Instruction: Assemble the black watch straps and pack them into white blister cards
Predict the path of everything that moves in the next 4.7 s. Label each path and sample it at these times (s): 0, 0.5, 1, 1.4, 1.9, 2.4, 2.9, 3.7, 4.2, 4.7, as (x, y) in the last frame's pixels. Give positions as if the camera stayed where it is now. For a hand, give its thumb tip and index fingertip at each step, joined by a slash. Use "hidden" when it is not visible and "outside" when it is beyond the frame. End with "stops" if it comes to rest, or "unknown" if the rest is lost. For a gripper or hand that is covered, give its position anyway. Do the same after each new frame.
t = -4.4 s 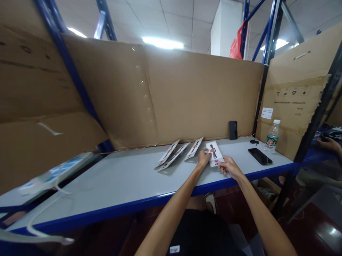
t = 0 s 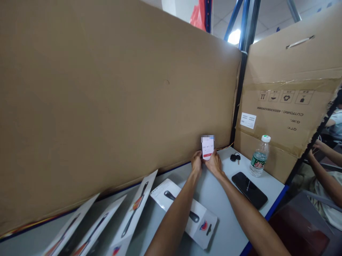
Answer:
white and yellow blister card with black tool: (184, 212) (184, 212) (184, 212) (184, 212) (184, 212) (168, 208) (155, 213) (158, 213) stops
white and yellow blister card with black tool: (136, 211) (136, 211) (136, 211) (136, 211) (136, 211) (136, 211) (143, 214) (138, 216) stops
white and yellow blister card with black tool: (99, 228) (99, 228) (99, 228) (99, 228) (90, 240) (92, 227) (126, 230) (115, 240) stops
white and yellow blister card with black tool: (69, 228) (69, 228) (69, 228) (69, 228) (55, 248) (56, 237) (102, 229) (70, 252) (72, 250) (74, 249)
left hand: (202, 151)/(203, 151) (200, 152)/(202, 152) (197, 148)/(198, 148) (206, 166)/(207, 167) (92, 250)/(96, 214) (94, 233)/(91, 219) (120, 235)/(126, 213) outside/(52, 253) unknown
right hand: (204, 159)/(212, 150) (203, 158)/(209, 150) (203, 158)/(209, 148) (204, 156)/(211, 146) (178, 189)/(183, 184) (169, 194)/(169, 184) (156, 211)/(148, 198) (160, 209)/(159, 190) (161, 215)/(155, 204) (162, 213)/(155, 206)

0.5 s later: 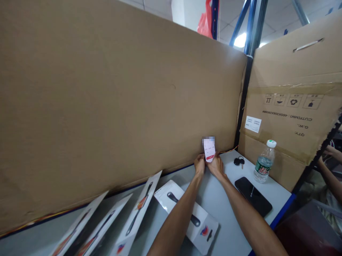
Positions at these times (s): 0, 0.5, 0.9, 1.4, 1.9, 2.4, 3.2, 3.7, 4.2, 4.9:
white and yellow blister card with black tool: (187, 215) (187, 215) (187, 215) (187, 215) (170, 210) (158, 214) (160, 215) (160, 214) (161, 214) (163, 210)
white and yellow blister card with black tool: (139, 210) (139, 210) (139, 210) (139, 210) (139, 210) (146, 215) (141, 216) stops
white and yellow blister card with black tool: (104, 226) (104, 226) (104, 226) (98, 236) (100, 224) (130, 229) (119, 239) stops
white and yellow blister card with black tool: (79, 225) (79, 225) (79, 225) (66, 242) (68, 231) (109, 227) (79, 246) (81, 245) (83, 243) (78, 248)
left hand: (204, 155)/(206, 155) (201, 151)/(201, 151) (209, 170)/(210, 171) (98, 247)/(103, 211) (101, 229)/(99, 216) (124, 234)/(131, 212) outside/(64, 245) unknown
right hand: (207, 161)/(213, 153) (206, 161)/(213, 152) (207, 159)/(214, 150) (180, 192)/(185, 187) (171, 196)/(173, 186) (158, 213)/(152, 199) (162, 211)/(162, 192) (163, 217)/(158, 205) (164, 215)/(158, 207) (163, 212)/(163, 204)

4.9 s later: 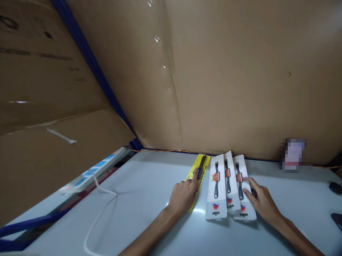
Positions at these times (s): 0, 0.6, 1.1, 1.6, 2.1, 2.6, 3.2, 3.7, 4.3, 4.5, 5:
white and yellow blister card with black tool: (243, 186) (243, 187) (244, 187) (243, 187) (243, 186) (243, 186) (242, 185) (232, 193) (227, 191) (220, 194) (208, 193)
white and yellow blister card with black tool: (231, 181) (231, 181) (231, 181) (231, 181) (231, 181) (232, 181) (232, 181) (223, 185) (220, 182) (216, 177) (207, 176)
white and yellow blister card with black tool: (216, 186) (216, 186) (216, 186) (216, 186) (216, 186) (221, 187) (222, 188) (214, 188) (213, 188) (208, 186) (197, 189)
white and yellow blister card with black tool: (198, 176) (198, 174) (195, 175) (181, 175) (182, 169) (211, 188) (209, 188) (205, 187) (205, 195) (199, 192) (182, 194)
left hand: (195, 184)/(197, 169) (189, 182)/(193, 170) (188, 180)/(197, 170) (179, 164)/(180, 163) (189, 173)/(187, 162) (209, 186)/(211, 169) (210, 192)/(213, 173) (207, 190)/(209, 172) (206, 183)/(204, 167) (204, 178)/(202, 164) (201, 174)/(197, 163)
right hand: (244, 188)/(241, 182) (244, 188)/(240, 182) (245, 189)/(240, 182) (245, 188)/(241, 182) (244, 186)/(244, 172) (243, 185)/(239, 172) (243, 187)/(240, 171) (231, 199)/(232, 175) (221, 199)/(229, 172) (211, 199)/(220, 170) (198, 194)/(208, 175)

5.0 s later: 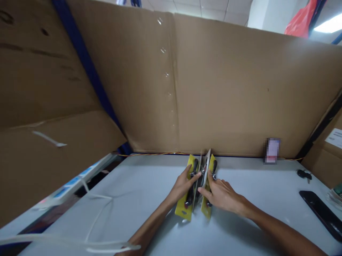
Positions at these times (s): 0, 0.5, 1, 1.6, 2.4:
white and yellow blister card with black tool: (211, 185) (205, 186) (204, 188) (205, 187) (223, 192)
white and yellow blister card with black tool: (206, 173) (199, 173) (196, 173) (191, 167) (191, 175)
white and yellow blister card with black tool: (197, 185) (187, 179) (184, 174) (180, 165) (182, 164)
white and yellow blister card with black tool: (187, 188) (174, 190) (172, 184) (169, 187) (170, 187)
left hand: (200, 172)/(194, 163) (188, 171)/(185, 162) (180, 170)/(181, 162) (185, 169)/(180, 167) (183, 171)/(176, 167)
right hand: (200, 188)/(206, 172) (195, 188)/(200, 174) (196, 187)/(198, 183) (174, 192)/(179, 182) (228, 191)/(229, 202)

